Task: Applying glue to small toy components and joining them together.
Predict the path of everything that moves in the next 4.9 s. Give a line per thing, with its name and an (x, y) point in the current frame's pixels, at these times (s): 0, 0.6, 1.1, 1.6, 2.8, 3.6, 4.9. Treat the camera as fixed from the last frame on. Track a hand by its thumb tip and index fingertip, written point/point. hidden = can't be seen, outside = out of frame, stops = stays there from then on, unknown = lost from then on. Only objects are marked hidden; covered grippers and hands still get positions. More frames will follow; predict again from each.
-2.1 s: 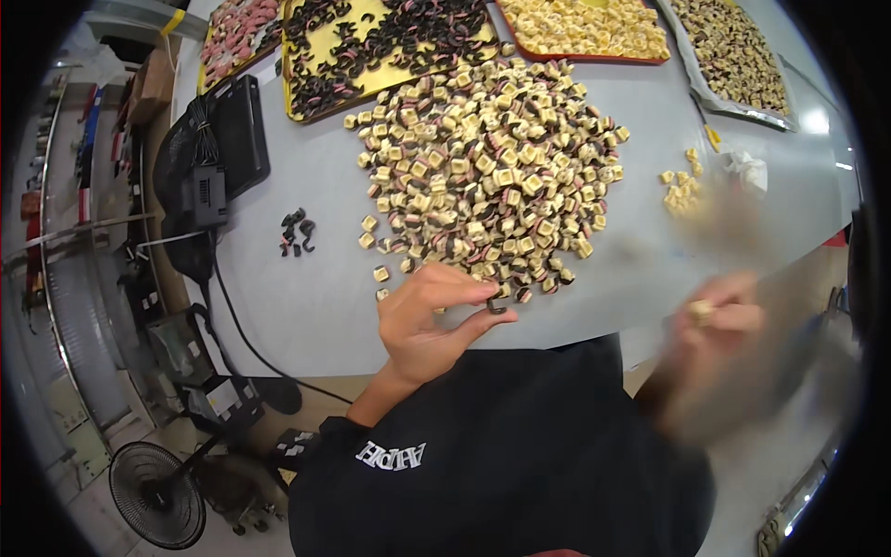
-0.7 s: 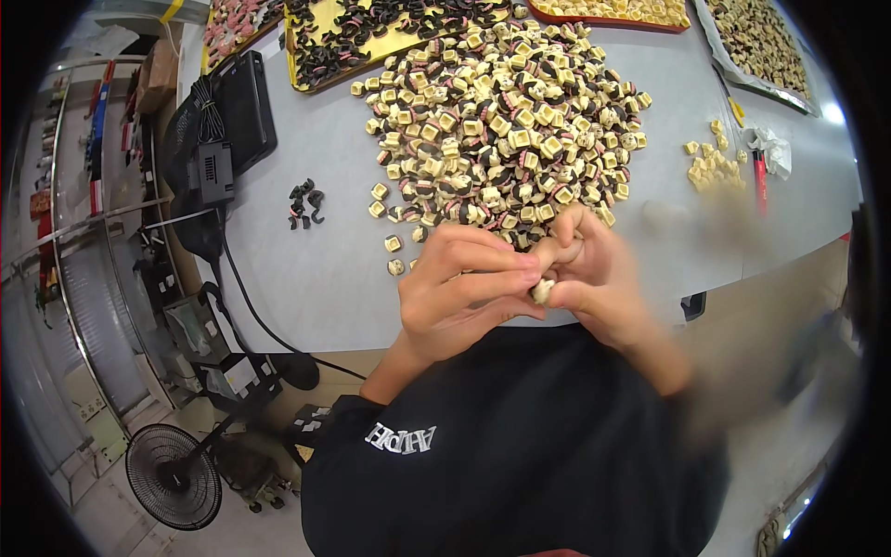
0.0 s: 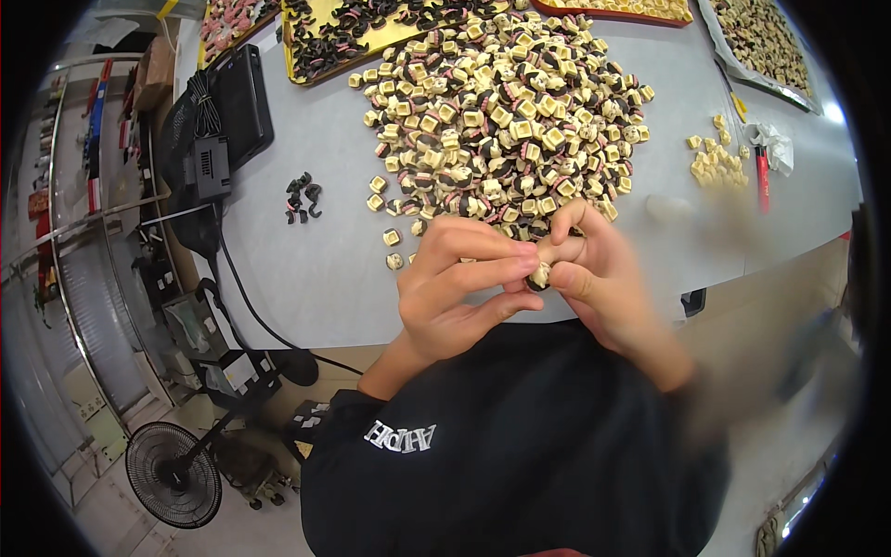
glue bottle with blue nozzle: (671, 210) (671, 210) (671, 210) hidden (651, 238) (637, 225) (645, 228)
black curved toy hair piece: (533, 280) (524, 252) hidden hidden hidden hidden hidden
cream toy head: (542, 274) (532, 246) (485, 215) hidden hidden hidden hidden
left hand: (540, 299)/(527, 261) (541, 270)/(521, 241) (503, 231)/(478, 204) (312, 240)/(287, 225) (531, 291)/(512, 264) (547, 296)/(507, 252) (549, 304)/(507, 263)
right hand: (555, 266)/(558, 240) (653, 291)/(669, 266) (784, 278)/(778, 268) (699, 264)/(720, 227) (699, 237)/(662, 199) (680, 222)/(635, 196) (684, 232)/(644, 198)

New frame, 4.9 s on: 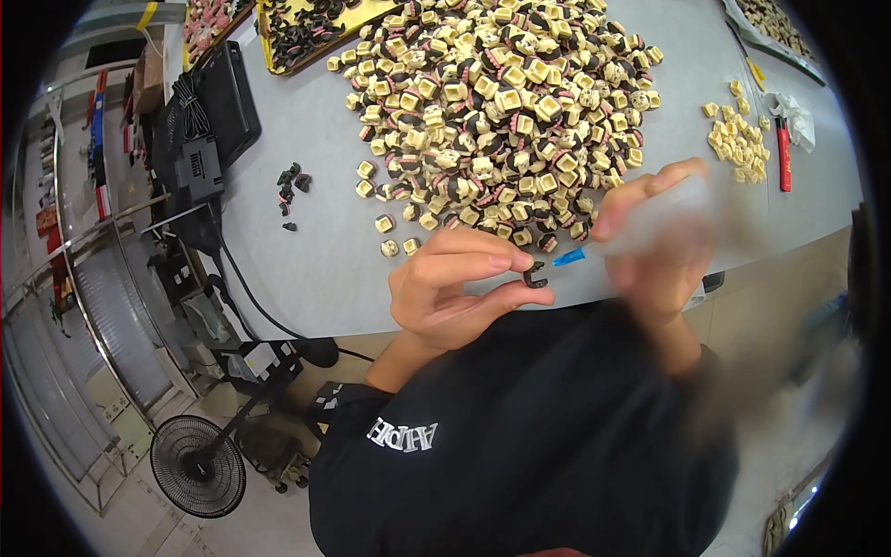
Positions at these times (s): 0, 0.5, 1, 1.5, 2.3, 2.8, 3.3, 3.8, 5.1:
glue bottle with blue nozzle: (654, 221) (679, 218) (696, 178) (688, 181) (688, 181) (688, 181) (688, 181) (688, 181) (714, 201)
black curved toy hair piece: (533, 276) (532, 275) (524, 256) (519, 256) (525, 277) (534, 278) (542, 284) (527, 294) hidden
cream toy head: hidden hidden hidden (732, 167) (553, 268) (545, 278) (552, 282) (537, 290) hidden
black curved toy hair piece: (290, 227) (290, 227) (290, 227) (290, 227) (290, 227) (290, 227) (290, 227) (290, 227) (313, 229)
left hand: (547, 302)/(495, 261) (548, 303)/(492, 261) (541, 281)/(484, 239) (534, 280)/(479, 239) (539, 297)/(497, 269) (544, 291)/(519, 272) (541, 284)/(542, 260) (528, 280)/(537, 266) (314, 236)/(298, 223)
right hand: (701, 230)/(654, 184) (723, 228)/(679, 172) (693, 195)/(722, 171) (727, 175)/(743, 165) (565, 275)/(546, 249) (548, 290)/(524, 267) (551, 293)/(538, 270) (535, 304)/(524, 272) (714, 224)/(728, 194)

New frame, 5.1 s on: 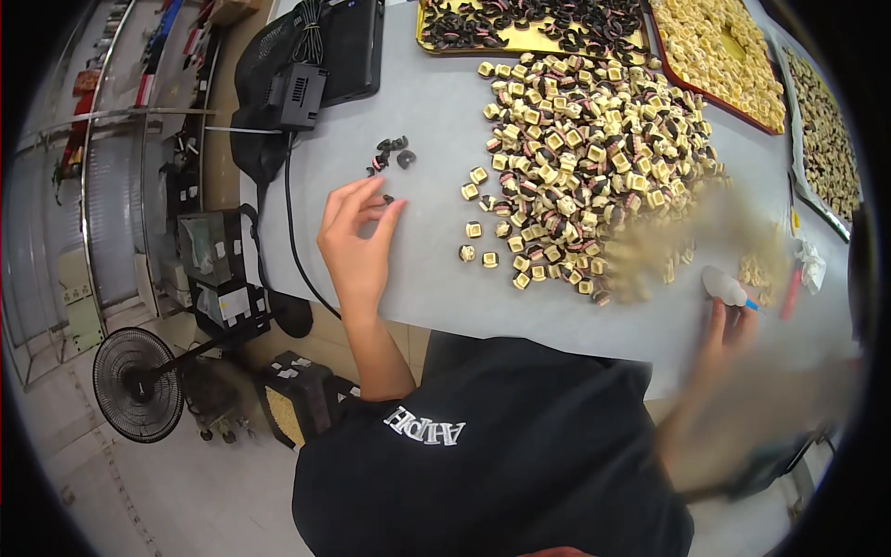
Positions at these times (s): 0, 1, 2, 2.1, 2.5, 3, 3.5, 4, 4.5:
glue bottle with blue nozzle: (724, 287) (698, 278) (695, 268) (694, 268) (694, 268) (699, 264) (698, 263) (754, 258) (735, 259)
black curved toy hair piece: (387, 199) (592, 290) (603, 288) (604, 289) (604, 290) (603, 290) (606, 292) (609, 282) (597, 278)
left hand: (397, 205)/(387, 186) (588, 314)/(596, 281) (598, 301)/(600, 252) (599, 303)/(601, 254) (600, 302)/(600, 259) (600, 303)/(598, 257) (604, 308)/(601, 263) (607, 304)/(599, 253) (600, 298)/(595, 254)
right hand: (720, 305)/(736, 284) (729, 283)/(711, 243) (723, 279)/(693, 247) (720, 281)/(691, 249) (717, 282)/(691, 251) (724, 281)/(698, 250) (720, 282)/(696, 249) (759, 286)/(754, 259) (722, 278)/(742, 266)

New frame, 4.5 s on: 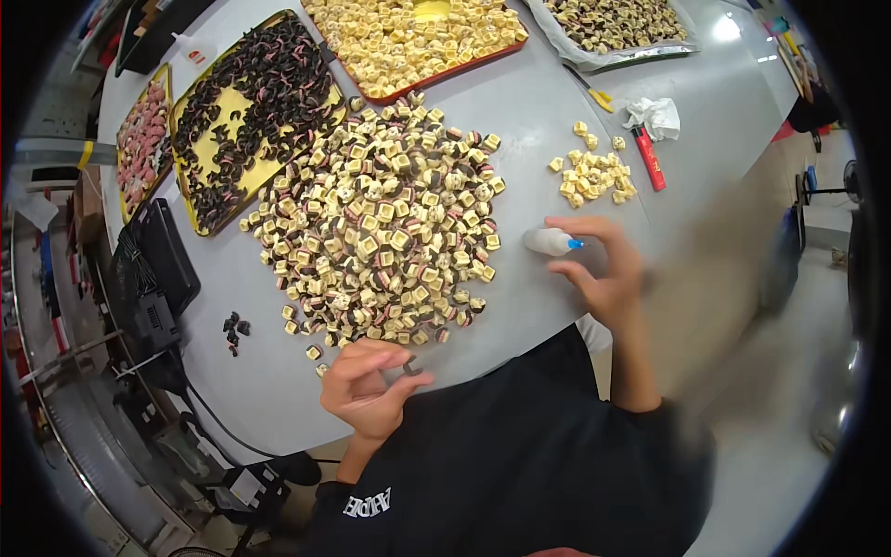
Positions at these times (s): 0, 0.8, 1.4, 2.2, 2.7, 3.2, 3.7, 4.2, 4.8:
glue bottle with blue nozzle: (550, 242) (543, 273) (543, 273) (543, 273) (543, 273) (543, 273) (543, 273) (543, 273) (543, 281)
black curved toy hair piece: (411, 366) (418, 381) (412, 380) (384, 370) (358, 379) (368, 383) (301, 316) hidden hidden
cream toy head: hidden (586, 380) (424, 379) (386, 379) (364, 385) (373, 388) (306, 317) hidden hidden
black curved toy hair piece: hidden (236, 362) (236, 362) (236, 362) (236, 362) (236, 362) (236, 362) (236, 362) (251, 377)
left hand: (432, 374)/(387, 356) (434, 387)/(396, 374) (432, 392)/(392, 376) (403, 387)/(359, 359) (371, 386)/(331, 380) (385, 383)/(345, 392) (321, 345)/(299, 332) (240, 377)/(224, 368) (253, 383)/(246, 379)
right hand: (565, 254)/(579, 226) (574, 400)/(608, 363) (435, 383)/(419, 370) (414, 376)/(399, 374) (429, 358)/(414, 356) (434, 362)/(418, 360) (439, 366)/(427, 362) (645, 317)/(667, 288) (568, 278)/(570, 251)

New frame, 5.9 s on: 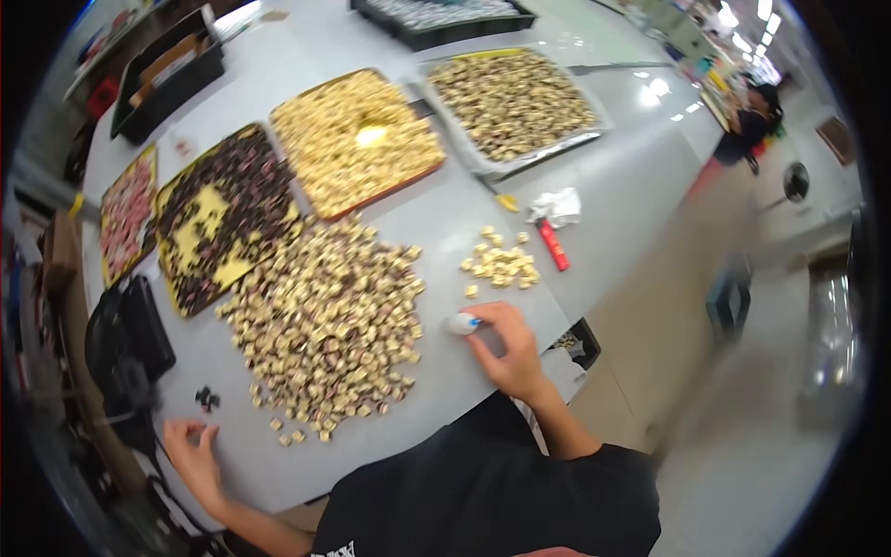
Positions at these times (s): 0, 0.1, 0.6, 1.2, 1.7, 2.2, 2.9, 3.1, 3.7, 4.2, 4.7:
glue bottle with blue nozzle: (462, 323) (459, 325) (485, 324) (414, 329) (383, 315) (385, 310) (371, 360) (360, 379) (359, 385) (368, 378) (371, 374)
black curved toy hair piece: hidden hidden hidden (339, 440) (330, 431) (322, 418) (336, 428) stops
left hand: (209, 432)/(197, 433) (210, 436)/(197, 439) (237, 434)/(236, 428) (342, 460)/(329, 434) (331, 446)/(321, 420) (318, 431)/(312, 409) (342, 440)/(324, 422) stops
right hand: (477, 335)/(476, 314) (473, 337)/(472, 315) (476, 334)/(469, 307) (436, 327)/(406, 304) (410, 288)/(377, 289) (409, 286)/(379, 286) (400, 347)/(381, 339) (380, 370)/(370, 353) (365, 383)/(363, 365) (375, 378)/(371, 357) (376, 375)/(375, 351)

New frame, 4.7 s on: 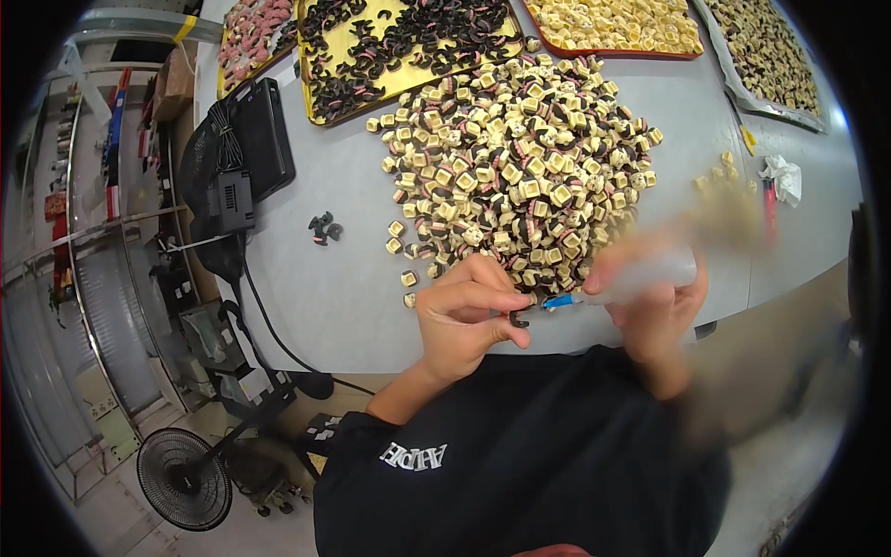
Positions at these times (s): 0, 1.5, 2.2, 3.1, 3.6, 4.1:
glue bottle with blue nozzle: (646, 276) (698, 249) stops
black curved toy hair piece: (518, 319) (497, 297) (507, 321) (570, 285) (535, 332) (517, 337)
cream toy head: hidden (741, 237) (548, 317) (578, 294) (538, 338) (521, 343)
left hand: (531, 342)/(523, 305) (507, 309)/(492, 282) (518, 337)/(505, 306) (497, 330)/(486, 298) (532, 339)/(521, 319) (529, 336)/(515, 317)
right hand: (666, 285)/(644, 243) (741, 248)/(751, 238) (551, 324)/(543, 290) (597, 301)/(546, 266) (549, 339)/(529, 285) (558, 336)/(554, 285)

